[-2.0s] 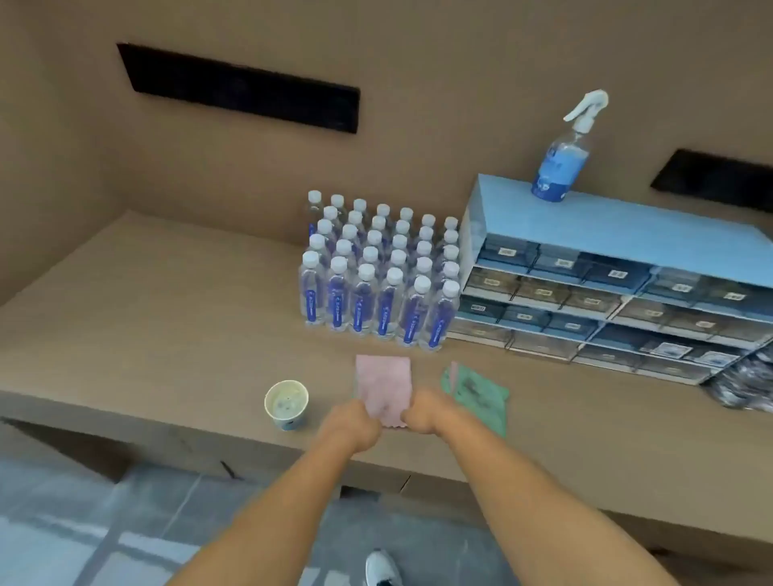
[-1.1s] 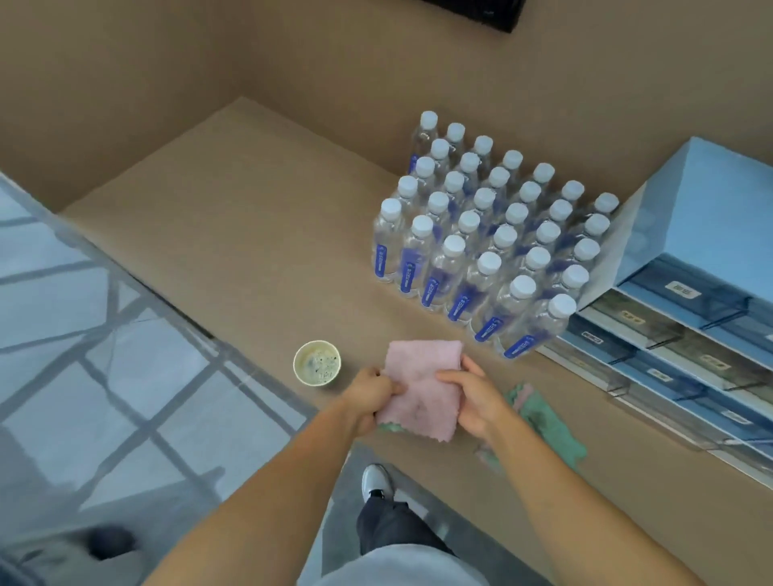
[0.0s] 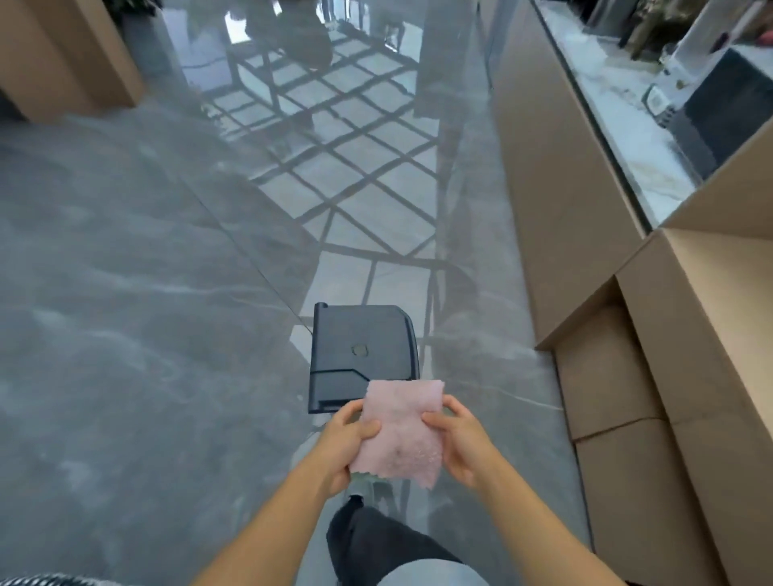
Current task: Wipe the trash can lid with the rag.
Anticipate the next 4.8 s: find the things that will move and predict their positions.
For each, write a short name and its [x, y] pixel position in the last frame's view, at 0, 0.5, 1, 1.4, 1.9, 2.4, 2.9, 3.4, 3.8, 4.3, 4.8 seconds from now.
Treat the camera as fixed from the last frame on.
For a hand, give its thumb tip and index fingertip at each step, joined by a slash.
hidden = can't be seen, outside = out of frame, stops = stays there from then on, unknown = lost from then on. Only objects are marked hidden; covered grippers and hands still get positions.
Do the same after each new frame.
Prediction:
pink rag with green underside: [401, 431] [359, 351] [367, 349] [344, 351] [355, 346] [369, 331] [391, 337] [397, 363] [341, 364] [354, 440] [334, 439]
left hand: [378, 427]/[379, 408] [335, 343]/[351, 331] [340, 323]/[344, 308] [337, 319]/[343, 306] [334, 318]/[343, 306] [327, 313]/[340, 308] [324, 318]/[341, 311] [323, 318]/[341, 310] [325, 318]/[342, 308] [331, 404]/[355, 395] [310, 395]/[343, 402]
right hand: [422, 422]/[422, 407] [370, 361]/[374, 352] [352, 340]/[375, 337] [322, 347]/[337, 338] [336, 344]/[353, 334] [357, 324]/[373, 315] [383, 325]/[401, 321] [389, 351]/[408, 349] [319, 364]/[329, 351] [360, 448]/[369, 444] [342, 446]/[344, 440]

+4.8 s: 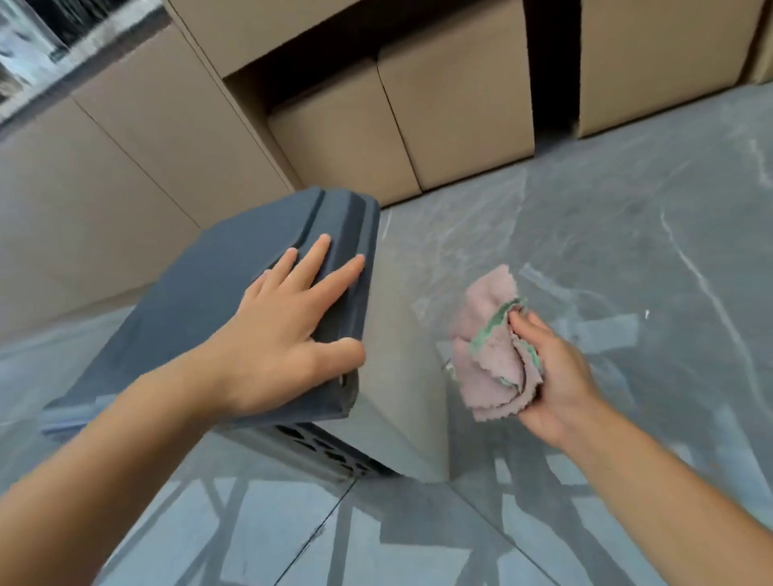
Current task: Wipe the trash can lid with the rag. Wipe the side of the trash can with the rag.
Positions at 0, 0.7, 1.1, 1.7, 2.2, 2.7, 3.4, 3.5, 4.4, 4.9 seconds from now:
pink rag with green underside: [493, 347] [440, 400] [402, 380] [330, 351] [356, 366] [401, 404] [396, 409] [386, 432] [356, 404] [403, 436]
white pedal trash can with dark gray lid: [290, 344] [290, 344] [290, 344] [290, 344] [290, 344] [290, 344] [290, 344] [290, 344] [256, 341] [282, 315]
left hand: [356, 346]/[371, 245] [278, 334]/[280, 254] [292, 335]/[288, 247] [291, 331]/[279, 253] [292, 335]/[281, 259] [286, 337]/[282, 257] [280, 304]/[283, 248] [278, 303]/[279, 244] [234, 426]/[243, 336] [393, 260]/[356, 224]
right hand: [503, 316]/[485, 300] [448, 384]/[438, 375] [410, 363]/[396, 368] [303, 351]/[325, 316] [337, 354]/[348, 325] [393, 392]/[398, 387] [388, 411]/[403, 399] [372, 430]/[393, 411] [354, 416]/[364, 388] [418, 398]/[407, 390]

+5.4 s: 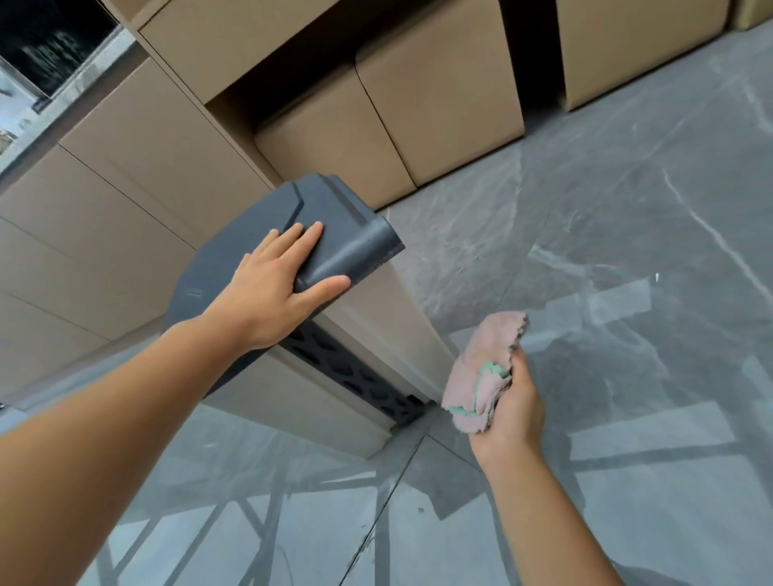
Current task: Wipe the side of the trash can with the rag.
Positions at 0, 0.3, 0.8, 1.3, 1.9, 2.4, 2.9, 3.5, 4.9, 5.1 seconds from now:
pink rag with green underside: [482, 372] [493, 343] [392, 224] [438, 332] [417, 280] [415, 288] [410, 342] [325, 368] [399, 420] [333, 373]
white pedal trash can with dark gray lid: [324, 320] [329, 308] [329, 304] [330, 295] [329, 292] [324, 304] [298, 296] [307, 299] [302, 303] [297, 303]
left hand: [345, 275]/[319, 219] [364, 231]/[328, 202] [371, 201]/[334, 196] [367, 200]/[333, 203] [363, 202]/[333, 209] [357, 206]/[331, 210] [278, 296]/[266, 244] [320, 267]/[284, 233] [301, 258]/[271, 234] [301, 256]/[271, 233]
right hand: [504, 342]/[485, 336] [508, 318]/[500, 305] [385, 232]/[405, 206] [437, 322]/[456, 314] [405, 295]/[421, 264] [403, 305]/[420, 268] [428, 323]/[404, 313] [320, 352]/[321, 313] [396, 415]/[415, 399] [304, 380]/[322, 343]

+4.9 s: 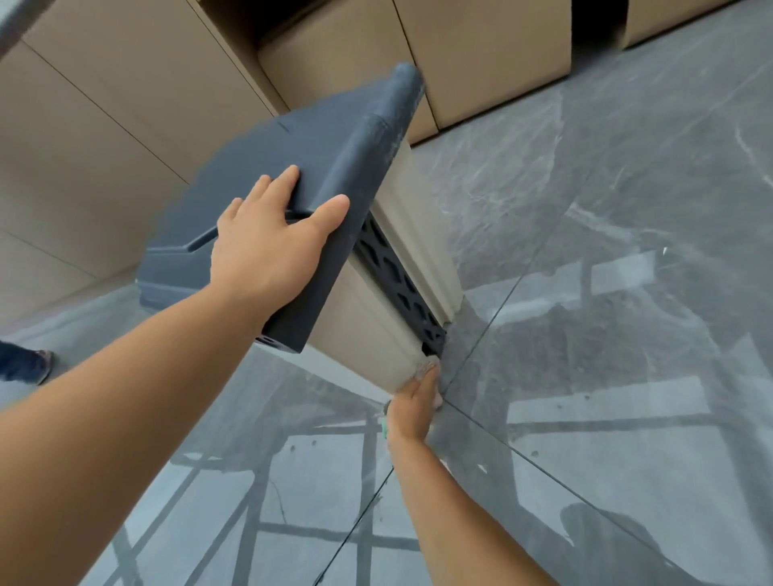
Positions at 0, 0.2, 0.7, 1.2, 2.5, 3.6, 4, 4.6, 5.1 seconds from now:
pink rag with green underside: [417, 384] [359, 332] [350, 313] [386, 282] [429, 289] [402, 236] [423, 385] [417, 346] [429, 243]
white pedal trash can with dark gray lid: [326, 248] [321, 248] [313, 254] [328, 256] [324, 237] [343, 268] [341, 262] [339, 251] [328, 261]
left hand: [334, 188]/[291, 156] [334, 185]/[292, 155] [335, 180]/[325, 192] [324, 141]/[316, 157] [267, 270]/[198, 208] [341, 182]/[337, 149] [339, 177]/[338, 145] [332, 170]/[337, 140] [332, 167]/[334, 138]
right hand: [415, 379]/[434, 362] [326, 339]/[347, 297] [315, 357]/[357, 266] [372, 318]/[378, 229] [411, 257]/[411, 221] [400, 223]/[414, 181] [455, 329]/[433, 334] [409, 352]/[429, 322] [431, 232]/[451, 212]

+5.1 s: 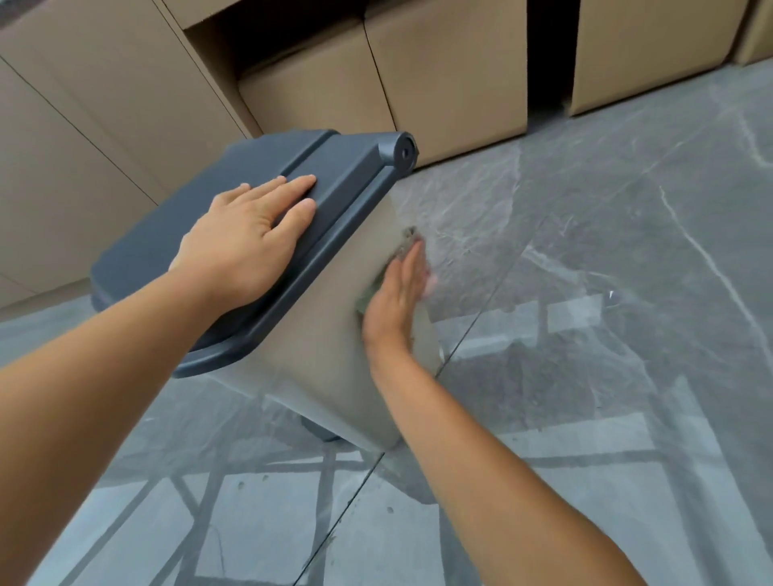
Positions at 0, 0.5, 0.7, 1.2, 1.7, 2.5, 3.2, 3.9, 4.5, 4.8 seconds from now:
pink rag with green underside: [396, 272] [401, 354] [395, 331] [300, 348] [340, 323] [417, 241] [439, 283] [388, 326] [327, 341] [347, 328]
white pedal trash can with dark gray lid: [296, 284] [297, 292] [302, 291] [311, 278] [324, 267] [326, 243] [340, 261] [331, 255] [335, 263] [335, 263]
left hand: [306, 194]/[309, 167] [304, 195]/[307, 168] [308, 191]/[308, 168] [300, 175]/[316, 189] [298, 204]/[305, 196] [277, 232]/[233, 185] [320, 227]/[286, 168] [297, 200]/[296, 162] stops
right hand: [399, 262]/[418, 245] [388, 368]/[411, 324] [381, 351]/[409, 306] [265, 433]/[308, 316] [308, 381]/[329, 273] [409, 248]/[402, 263] [421, 302]/[428, 272] [370, 349]/[363, 313] [344, 359]/[314, 345] [344, 356]/[332, 347]

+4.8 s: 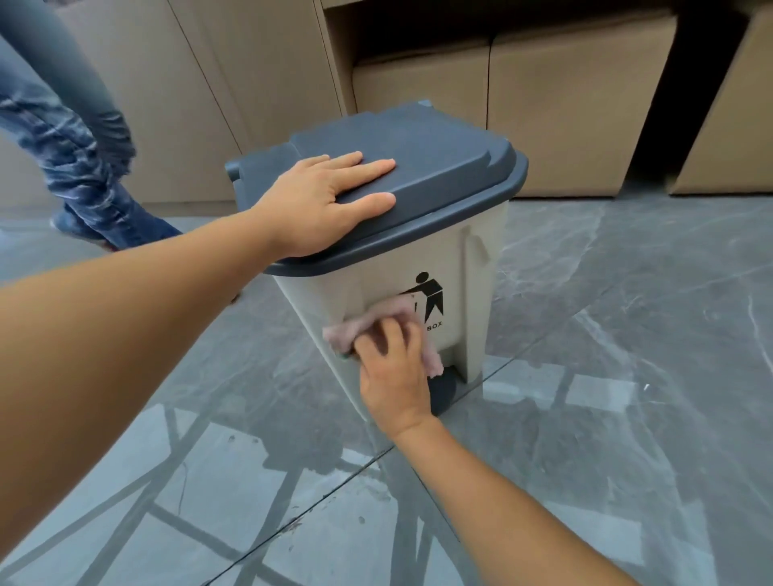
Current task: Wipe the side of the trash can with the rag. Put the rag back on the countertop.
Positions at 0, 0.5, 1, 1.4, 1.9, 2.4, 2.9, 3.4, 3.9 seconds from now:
pink rag with green underside: [384, 329] [408, 381] [474, 146] [336, 191] outside hidden hidden outside outside
left hand: [387, 193]/[392, 157] [393, 204]/[387, 155] [390, 202]/[376, 176] [331, 146]/[321, 185] outside/[345, 3] unknown
right hand: [373, 355]/[364, 342] [418, 357]/[405, 347] [485, 111]/[487, 88] [303, 204]/[307, 202] outside unknown

